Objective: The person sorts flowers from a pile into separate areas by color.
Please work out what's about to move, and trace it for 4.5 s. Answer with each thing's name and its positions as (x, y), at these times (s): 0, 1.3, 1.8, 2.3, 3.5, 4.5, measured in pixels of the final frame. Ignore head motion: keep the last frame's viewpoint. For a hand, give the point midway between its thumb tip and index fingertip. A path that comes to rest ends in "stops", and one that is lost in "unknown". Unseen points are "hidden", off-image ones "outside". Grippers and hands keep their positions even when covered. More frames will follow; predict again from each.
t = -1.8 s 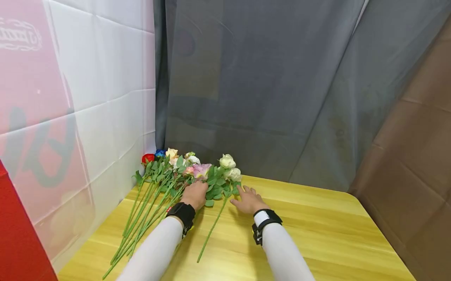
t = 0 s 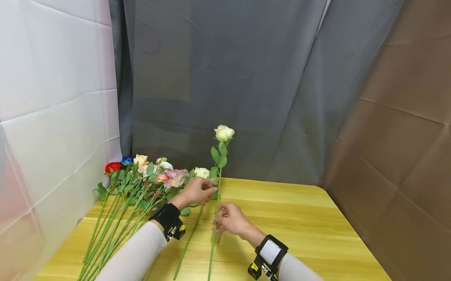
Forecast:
cream white rose: (218, 191) (329, 209) (337, 217) (344, 223) (338, 219) (338, 219)
short-stemmed cream white rose: (199, 215) (198, 211) (199, 211) hidden (221, 196) (237, 196)
left hand: (219, 193) (201, 218) (201, 214) unknown
right hand: (221, 216) (345, 238) unknown

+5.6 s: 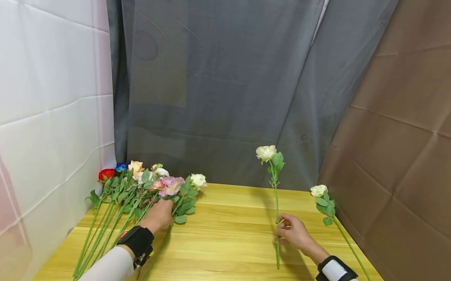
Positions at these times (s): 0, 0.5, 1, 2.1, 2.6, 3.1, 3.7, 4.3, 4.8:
short-stemmed cream white rose: (276, 197) (298, 199) (311, 201) (339, 211) (341, 218) stops
cream white rose: (175, 211) (176, 213) (176, 212) (183, 209) (190, 208) (195, 203) (215, 202) (234, 200) (238, 199)
left hand: (174, 215) (175, 217) (174, 213) (180, 214) (190, 213) (197, 209) (220, 207) (240, 206) (244, 204)
right hand: (281, 226) (304, 228) (315, 228) (345, 234) (356, 245) (348, 235) (275, 223) (242, 227) (237, 230)

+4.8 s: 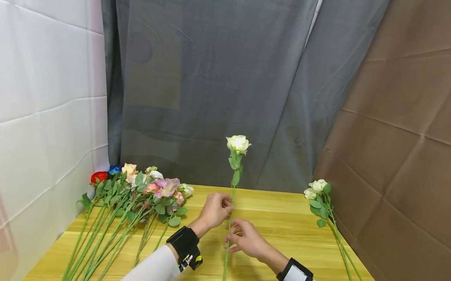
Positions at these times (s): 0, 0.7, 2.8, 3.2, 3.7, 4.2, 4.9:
cream white rose: (233, 201) (261, 198) hidden (322, 226) stops
cream white rose: (169, 221) (169, 221) (188, 225) (193, 219) (201, 209) (215, 203) (225, 202)
left hand: (239, 206) (195, 210) (185, 238) (192, 231) (205, 217) (220, 209) (231, 206)
right hand: (231, 232) (260, 225) unknown

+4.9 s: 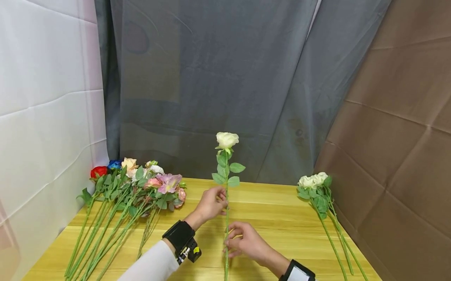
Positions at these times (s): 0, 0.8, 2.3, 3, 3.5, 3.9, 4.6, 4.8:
cream white rose: (227, 197) (258, 197) hidden (332, 213) stops
lilac-pink flower on thin stem: (167, 187) (167, 187) (167, 188) (175, 188) (193, 189) (212, 191) (225, 192) (223, 191)
left hand: (232, 201) (199, 202) (164, 218) (171, 217) (190, 219) (210, 221) (226, 224) (226, 223)
right hand: (231, 236) (262, 228) unknown

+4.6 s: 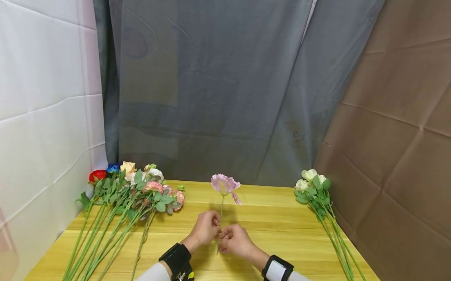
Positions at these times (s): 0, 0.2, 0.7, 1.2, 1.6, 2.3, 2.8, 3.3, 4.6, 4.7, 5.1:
lilac-pink flower on thin stem: (223, 194) (222, 193) (224, 193) (251, 186) (275, 186) (283, 190) (277, 193) (274, 194) stops
coral pink peony spray: (146, 208) (146, 208) (146, 208) (146, 208) (146, 208) (146, 208) (144, 209) (142, 207) (211, 199) (214, 197) (218, 197)
left hand: (224, 226) (225, 225) (228, 226) (202, 223) (170, 215) (133, 225) (138, 226) (140, 221) (216, 206) (219, 206) (223, 206)
right hand: (225, 241) (224, 241) (229, 237) (261, 225) (286, 218) (297, 218) (296, 220) (297, 218) (220, 236) (219, 239) (220, 240)

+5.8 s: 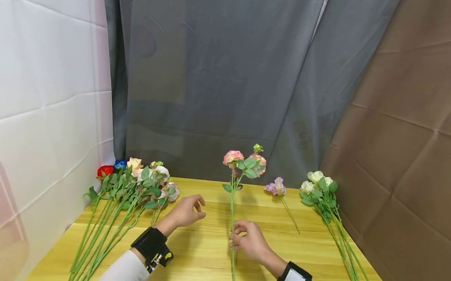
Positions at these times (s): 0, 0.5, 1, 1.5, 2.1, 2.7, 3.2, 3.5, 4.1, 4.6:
coral pink peony spray: (233, 196) (265, 194) (281, 199) (276, 215) stops
pale pink peony spray: (159, 208) (159, 208) (159, 208) (158, 209) (162, 207) (190, 199) (216, 202) (221, 202) (226, 200) (258, 191)
left hand: (209, 211) (158, 221) (156, 231) (156, 223) (161, 229) (189, 222) (218, 225) (224, 224) (228, 222) (177, 214)
right hand: (235, 234) (268, 227) (289, 229) (288, 235) (289, 229) (264, 221) (224, 238) (222, 240) (232, 237) (266, 224)

